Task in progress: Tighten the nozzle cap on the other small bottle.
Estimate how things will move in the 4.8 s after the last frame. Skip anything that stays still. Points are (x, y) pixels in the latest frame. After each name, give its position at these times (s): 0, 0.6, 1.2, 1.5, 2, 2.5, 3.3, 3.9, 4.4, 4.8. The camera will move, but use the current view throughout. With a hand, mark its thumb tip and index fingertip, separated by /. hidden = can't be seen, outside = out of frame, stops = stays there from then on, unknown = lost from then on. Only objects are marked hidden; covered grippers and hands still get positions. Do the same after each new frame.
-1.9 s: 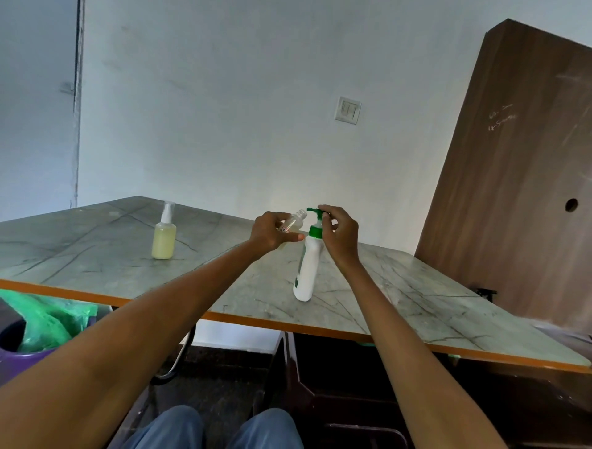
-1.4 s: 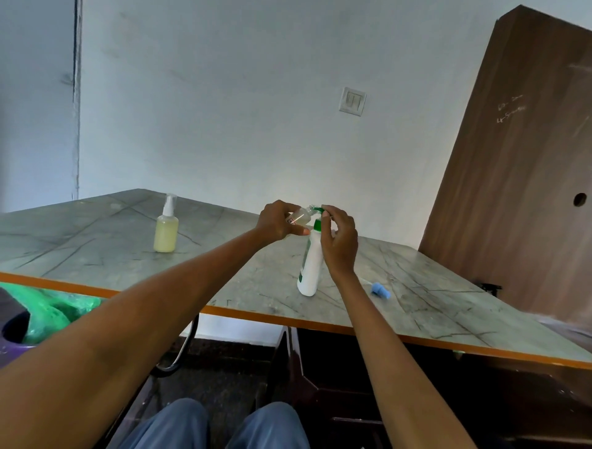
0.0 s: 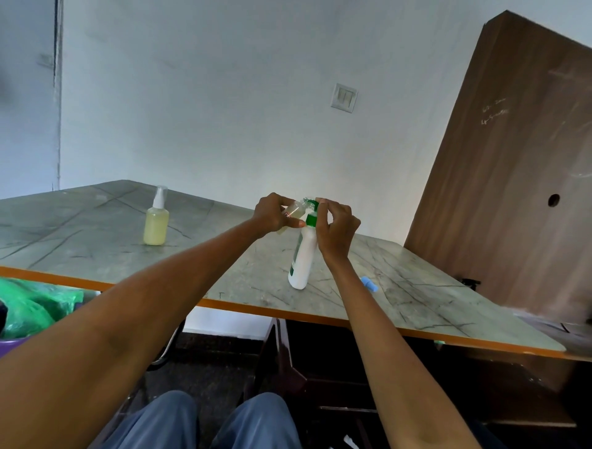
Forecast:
small clear bottle with red label: (292, 213) (293, 216) (293, 217) (286, 226) (251, 251) (248, 253) (221, 243) (212, 235) (218, 236) (218, 236)
blue spray nozzle cap with tube: (369, 284) (369, 284) (369, 284) (369, 284) (368, 289) (364, 281) (261, 150) (224, 175) (210, 203) (208, 202)
left hand: (306, 222)/(296, 206) (306, 225)/(296, 209) (307, 226)/(295, 210) (297, 238)/(285, 225) (262, 253)/(248, 241) (259, 258)/(245, 242) (232, 248)/(218, 238) (221, 240)/(211, 230) (226, 240)/(219, 230) (227, 240)/(218, 230)
right hand: (326, 204)/(315, 201) (331, 207)/(316, 203) (332, 209)/(316, 204) (347, 196)/(337, 188) (363, 278)/(362, 280) (357, 281)/(361, 282) (259, 159)/(258, 158) (228, 186)/(231, 190) (226, 217)/(216, 210) (213, 217)/(221, 214)

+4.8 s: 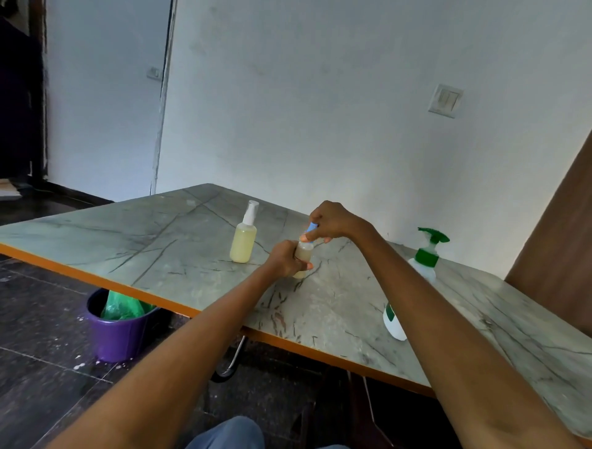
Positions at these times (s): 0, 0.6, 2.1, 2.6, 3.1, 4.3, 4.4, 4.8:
left hand: (312, 264)/(302, 250) (312, 266)/(299, 249) (311, 266)/(300, 248) (311, 266)/(300, 249) (310, 267)/(301, 251) (311, 268)/(301, 251) (309, 270)/(299, 254) (257, 220)/(233, 203)
right hand: (301, 239)/(310, 235) (304, 246)/(303, 234) (306, 238)/(303, 231) (308, 245)/(300, 233) (309, 243)/(301, 222) (298, 241)/(313, 219) stops

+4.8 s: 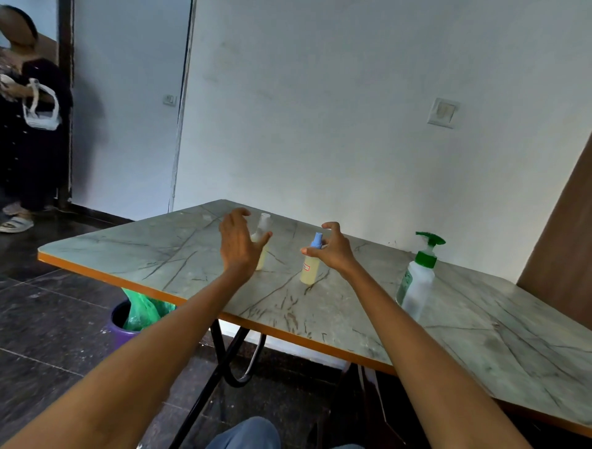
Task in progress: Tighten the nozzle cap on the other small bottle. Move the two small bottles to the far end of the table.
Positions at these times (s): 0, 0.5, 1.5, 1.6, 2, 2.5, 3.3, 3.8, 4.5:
small clear bottle with red label: (311, 267) (311, 268) (305, 253) (304, 254) (309, 246) (312, 234) (312, 229) (312, 227) (318, 230)
blue spray nozzle cap with tube: (317, 241) (318, 243) (312, 231) (309, 233) (314, 227) (318, 219) (317, 215) (317, 213) (322, 214)
small yellowish spray bottle with white nozzle: (261, 246) (263, 247) (273, 244) (274, 243) (282, 237) (289, 224) (294, 220) stops
left hand: (269, 231)/(247, 216) (276, 254)/(258, 240) (277, 253)/(267, 240) (278, 251)/(269, 239) (288, 245)/(278, 234) (292, 231)/(283, 219) (295, 226)/(287, 216) (290, 225)/(277, 208) (351, 270)/(338, 254)
right hand: (301, 251)/(321, 230) (299, 262)/(314, 256) (298, 251)/(307, 243) (297, 253)/(306, 245) (303, 244)/(311, 237) (308, 233)/(314, 229) (308, 227)/(317, 222) (308, 220)/(327, 215) (363, 178)/(376, 168)

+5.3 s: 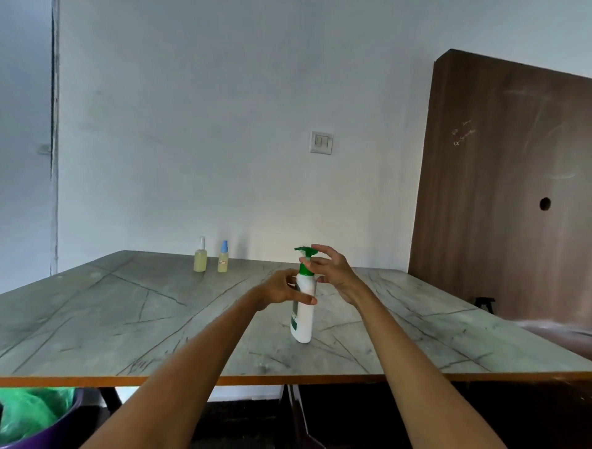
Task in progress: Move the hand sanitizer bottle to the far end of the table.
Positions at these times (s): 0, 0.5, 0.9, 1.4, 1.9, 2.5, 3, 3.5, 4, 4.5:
white Dettol sanitizer bottle with green pump: (303, 303) (308, 299) (306, 298) (296, 294) stops
left hand: (316, 299)/(309, 280) (327, 291)/(300, 274) (323, 295)/(303, 276) (302, 294)/(294, 281) (303, 291)/(298, 283) (299, 290)/(297, 284) stops
right hand: (302, 263)/(309, 248) (305, 268)/(314, 253) (302, 268)/(316, 256) (316, 279)/(322, 260) (289, 262)/(306, 249) (288, 262)/(306, 242) (299, 267)/(310, 241) (298, 270)/(306, 247) (294, 265)/(311, 242) (292, 262)/(312, 245)

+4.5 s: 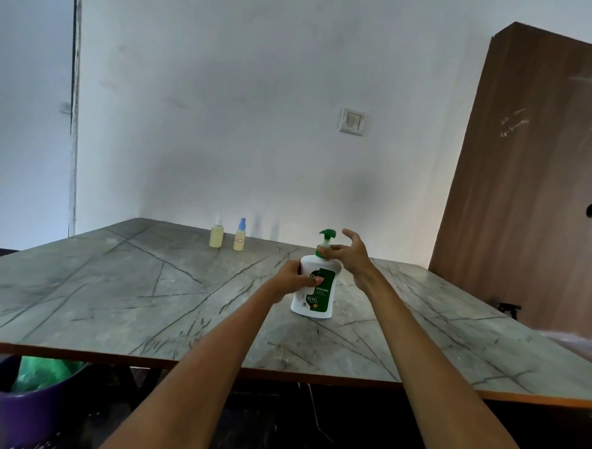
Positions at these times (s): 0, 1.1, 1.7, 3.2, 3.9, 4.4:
white Dettol sanitizer bottle with green pump: (316, 281) (314, 281) (312, 279) (307, 269) (283, 242) (282, 237)
left hand: (320, 281)/(316, 274) (316, 281)/(314, 274) (315, 280)/(309, 272) (303, 277)/(295, 263) (279, 247)/(274, 241) (271, 241)/(270, 236)
right hand: (318, 250)/(340, 233) (322, 232)/(338, 225) (333, 231)/(343, 218) (308, 278)/(329, 247) (283, 246)/(299, 225) (281, 243)/(298, 227)

